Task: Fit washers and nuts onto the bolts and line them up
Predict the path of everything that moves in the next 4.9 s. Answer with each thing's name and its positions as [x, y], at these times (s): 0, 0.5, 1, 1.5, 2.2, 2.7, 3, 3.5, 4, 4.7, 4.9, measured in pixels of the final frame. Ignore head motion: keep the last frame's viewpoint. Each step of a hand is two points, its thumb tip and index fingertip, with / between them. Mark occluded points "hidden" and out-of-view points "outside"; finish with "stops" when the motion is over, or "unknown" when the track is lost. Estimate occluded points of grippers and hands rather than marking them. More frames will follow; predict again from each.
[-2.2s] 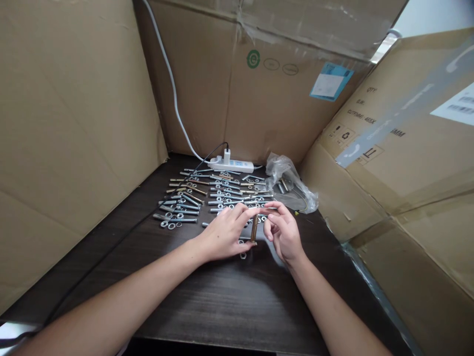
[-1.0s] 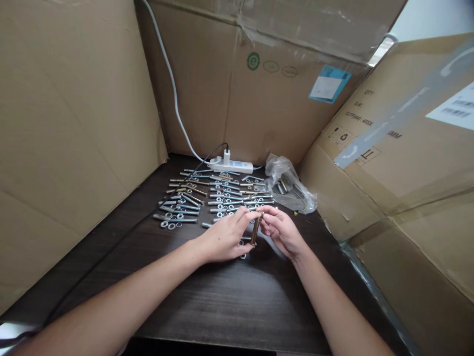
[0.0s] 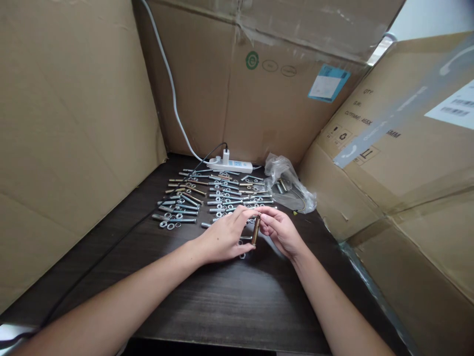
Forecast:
gold bolt with nut: [256, 230] [251, 236] [251, 235] [252, 237] [252, 234] [255, 231] [257, 224] [257, 220] stops
left hand: [253, 247]/[263, 215] [249, 250]/[261, 217] [247, 249]/[261, 220] [247, 249]/[260, 220] [248, 248]/[260, 218] [251, 244]/[260, 215] [253, 238]/[248, 237] [252, 232]/[247, 235] [252, 232]/[246, 237] stops
right hand: [261, 216]/[255, 212] [254, 223]/[251, 219] [255, 223]/[250, 221] [254, 224]/[251, 221] [256, 221]/[251, 221] [260, 217]/[257, 215] [268, 211]/[264, 209] [268, 212]/[265, 208] [268, 212]/[267, 209] [271, 211]/[268, 206] [280, 204]/[274, 204]

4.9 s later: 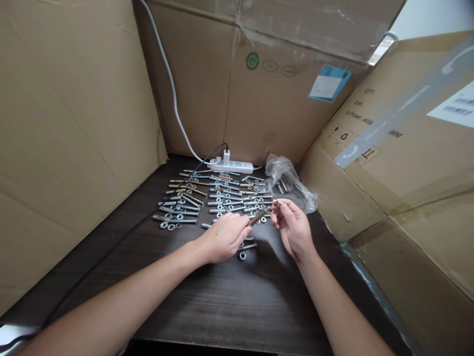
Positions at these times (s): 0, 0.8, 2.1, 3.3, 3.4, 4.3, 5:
gold bolt with nut: [258, 218] [261, 226] [261, 224] [261, 224] [261, 223] [263, 226] [255, 238]
left hand: [252, 229]/[245, 237] [253, 237]/[245, 242] [253, 232]/[246, 239] [253, 231]/[247, 235] [254, 231]/[248, 233] [258, 245]/[250, 242] [258, 258]/[260, 223]
right hand: [281, 205]/[275, 205] [276, 208]/[272, 225] [274, 219]/[278, 227] [274, 212]/[283, 231] [275, 210]/[281, 229] [271, 207]/[269, 227] [257, 218]/[252, 232]

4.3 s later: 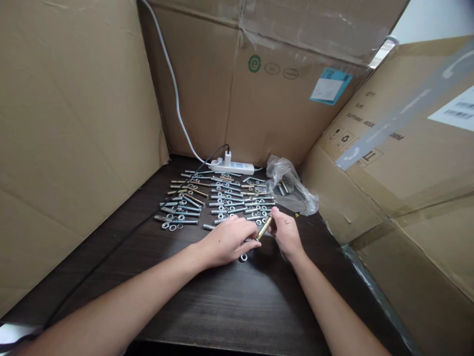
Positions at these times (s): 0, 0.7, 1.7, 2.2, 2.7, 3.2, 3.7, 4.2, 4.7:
gold bolt with nut: [264, 227] [257, 239] [257, 237] [258, 237] [257, 235] [256, 235] [257, 238] [260, 220] [259, 218]
left hand: [260, 246]/[252, 243] [260, 259]/[261, 224] [257, 256]/[266, 218] [258, 256]/[264, 219] [256, 253]/[263, 217] [256, 252]/[263, 217] [256, 253]/[265, 218] [253, 232]/[249, 233] [252, 227]/[248, 230]
right hand: [273, 208]/[271, 229] [259, 219]/[254, 233] [264, 218]/[255, 222] [268, 216]/[261, 219] [271, 214]/[258, 215] [265, 220]/[254, 217] [260, 221]/[258, 223] [273, 211]/[272, 210] [272, 209]/[270, 211]

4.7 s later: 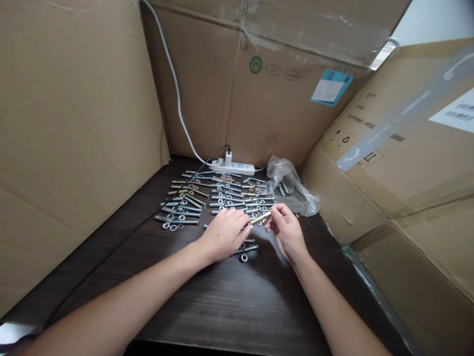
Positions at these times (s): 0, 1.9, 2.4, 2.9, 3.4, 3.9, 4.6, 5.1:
silver expansion bolt: [242, 250] [242, 250] [242, 250] [242, 250] [239, 247] [239, 249] [240, 240] [239, 229]
left hand: [252, 228]/[248, 230] [246, 225]/[230, 242] [241, 217]/[225, 234] [235, 226]/[222, 238] [230, 253]/[227, 254] [231, 253]/[226, 251] [245, 246]/[241, 243] [238, 224]/[234, 229]

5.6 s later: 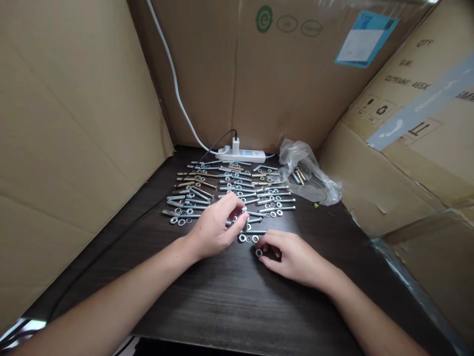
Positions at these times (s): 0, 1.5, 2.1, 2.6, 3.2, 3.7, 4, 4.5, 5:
silver expansion bolt: [240, 213] [254, 220] [246, 215] [250, 225] [250, 227] [254, 233] [256, 235] [258, 231] [251, 227]
silver hex nut: [259, 253] [275, 227] [269, 232] [286, 222] hidden hidden hidden hidden hidden
thin spring washer: hidden hidden hidden [267, 252] [267, 251] [265, 237] [264, 236] [264, 231] hidden
left hand: [246, 216]/[245, 216] [258, 225]/[260, 229] [250, 216]/[250, 221] [254, 227]/[254, 233] [253, 228]/[254, 235] [257, 235]/[257, 240] [260, 240]/[262, 244] [260, 234]/[263, 237] [255, 228]/[256, 234]
right hand: [264, 258]/[258, 253] [276, 234]/[274, 225] [269, 238]/[265, 230] [285, 223]/[286, 220] [272, 257]/[267, 252] [268, 241]/[267, 241] [269, 241]/[263, 238] [268, 233]/[262, 229] [259, 258]/[252, 248]

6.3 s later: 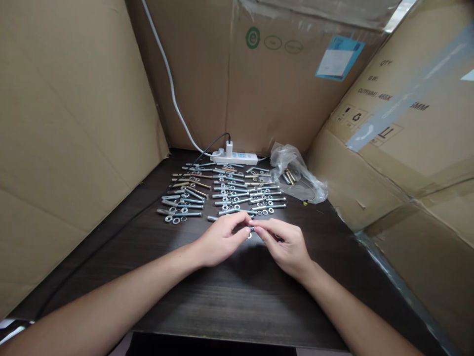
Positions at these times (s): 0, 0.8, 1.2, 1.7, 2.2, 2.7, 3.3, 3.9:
silver hex nut: hidden [271, 224] [256, 236] [254, 233] [254, 228] [254, 225] [255, 226] [253, 229]
left hand: [252, 230]/[252, 233] [252, 229]/[253, 235] [250, 240]/[260, 234] [248, 237]/[250, 239] [254, 239]/[256, 234] [252, 233]/[256, 230] stops
right hand: [259, 231]/[249, 225] [274, 210]/[267, 209] [270, 216]/[258, 217] [269, 229]/[249, 211] [272, 227]/[253, 209] [256, 228]/[253, 224] [260, 223]/[258, 241] [256, 232]/[258, 238]

